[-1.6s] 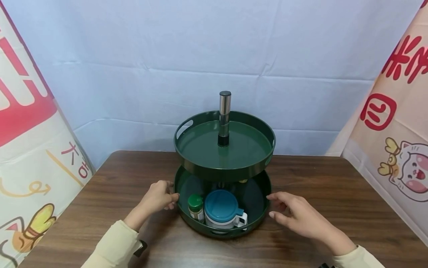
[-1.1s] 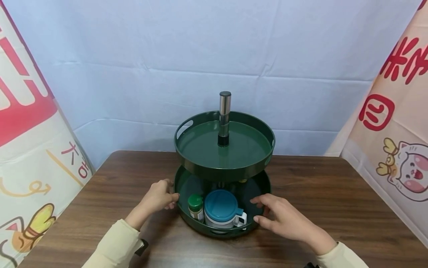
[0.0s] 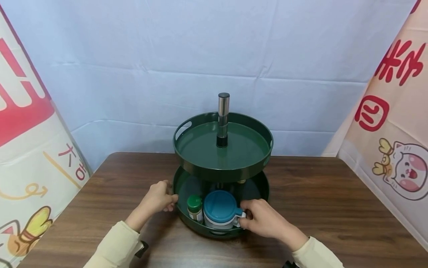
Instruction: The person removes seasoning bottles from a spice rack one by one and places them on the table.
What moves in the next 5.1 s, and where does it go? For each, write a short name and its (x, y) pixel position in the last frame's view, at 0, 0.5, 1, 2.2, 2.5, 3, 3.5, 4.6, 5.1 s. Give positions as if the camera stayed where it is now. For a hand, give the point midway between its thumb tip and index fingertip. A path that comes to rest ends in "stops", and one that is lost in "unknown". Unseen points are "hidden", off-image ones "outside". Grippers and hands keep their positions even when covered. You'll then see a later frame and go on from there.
white seasoning pot with teal lid: (220, 210) (221, 210) (222, 209) (228, 198) (238, 194) (257, 185) (276, 174) (294, 179) (293, 185)
right hand: (249, 219) (250, 219) (249, 219) (255, 203) (265, 199) (283, 192) (302, 186) (316, 190) (315, 194)

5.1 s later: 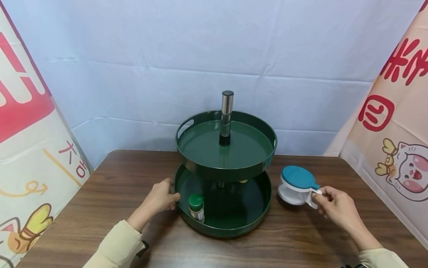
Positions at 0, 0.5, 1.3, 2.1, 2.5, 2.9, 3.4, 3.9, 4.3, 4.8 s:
white seasoning pot with teal lid: (296, 185) (294, 188) (294, 193) (294, 192) (293, 190) (296, 187) stops
right hand: (318, 194) (316, 198) (314, 207) (314, 207) (315, 208) (318, 206) (299, 204) (281, 196) (274, 194) (273, 199)

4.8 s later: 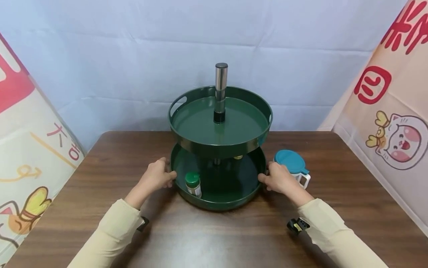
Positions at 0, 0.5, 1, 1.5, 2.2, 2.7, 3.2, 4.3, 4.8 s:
left hand: (177, 167) (179, 170) (179, 169) (178, 169) (181, 173) (194, 180) (204, 181) (204, 180) (201, 173)

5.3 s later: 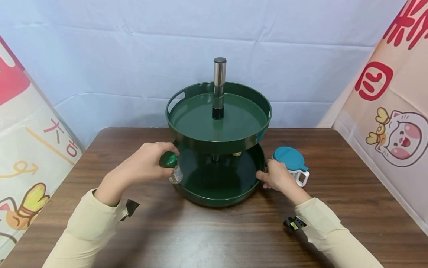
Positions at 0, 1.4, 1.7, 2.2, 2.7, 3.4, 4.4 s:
small spice bottle with green cap: (172, 167) (136, 168) (135, 168) (134, 169) (134, 169) hidden (131, 169)
left hand: (180, 163) (144, 163) (142, 163) (141, 163) (143, 161) (161, 160) (204, 195)
right hand: (266, 173) (266, 174) (265, 174) (265, 174) (265, 171) (270, 175) (275, 195)

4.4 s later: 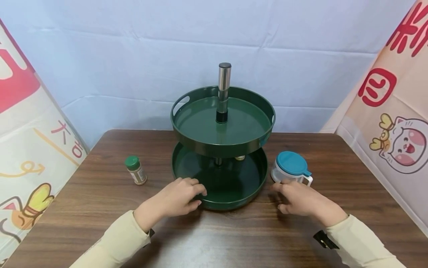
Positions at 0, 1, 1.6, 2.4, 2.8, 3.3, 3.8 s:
left hand: (207, 198) (189, 190) (182, 181) (197, 189) (214, 198) (214, 201) (209, 200)
right hand: (278, 199) (265, 212) (248, 222) (264, 211) (277, 198) (280, 196) (275, 201)

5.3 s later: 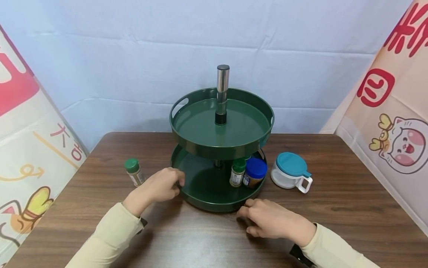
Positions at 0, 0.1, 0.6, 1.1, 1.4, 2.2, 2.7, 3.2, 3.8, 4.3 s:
left hand: (184, 186) (184, 186) (200, 193) (215, 203) (216, 203) (207, 202) (194, 195) (186, 189) (200, 195) (214, 203)
right hand: (248, 225) (248, 224) (260, 212) (275, 199) (279, 196) (270, 207) (259, 216) (252, 224) (261, 217) (274, 202)

